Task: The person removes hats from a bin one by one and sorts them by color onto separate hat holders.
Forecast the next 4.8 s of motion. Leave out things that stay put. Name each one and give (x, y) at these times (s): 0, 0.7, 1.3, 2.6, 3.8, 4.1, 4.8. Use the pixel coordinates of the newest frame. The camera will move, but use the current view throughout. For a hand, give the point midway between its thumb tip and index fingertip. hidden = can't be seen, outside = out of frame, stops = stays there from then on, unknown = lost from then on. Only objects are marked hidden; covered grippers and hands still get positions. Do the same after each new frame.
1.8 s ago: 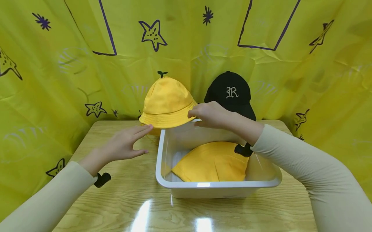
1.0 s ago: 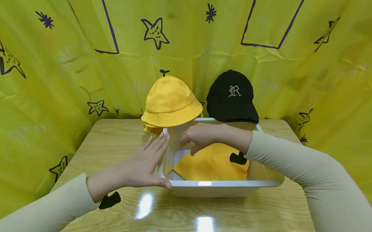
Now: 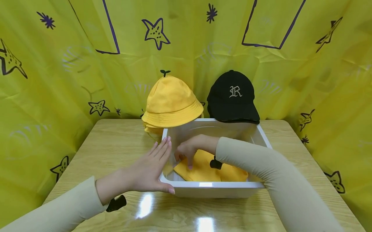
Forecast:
yellow bucket hat with green sprout: (212, 168) (211, 169) (211, 160) (201, 142) (215, 124) (211, 124) (203, 108)
left hand: (177, 166) (176, 167) (176, 164) (189, 134) (186, 131) (190, 129) (183, 110)
right hand: (187, 166) (190, 167) (200, 148) (234, 122) (247, 103) (246, 97) (218, 134)

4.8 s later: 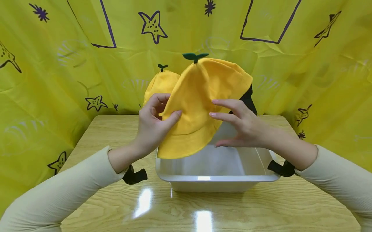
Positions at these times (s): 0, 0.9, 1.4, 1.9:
yellow bucket hat with green sprout: (201, 103) (191, 93) (195, 87) hidden
left hand: (180, 106) (194, 109) (188, 108) unknown
right hand: (215, 130) (219, 105) (222, 100) unknown

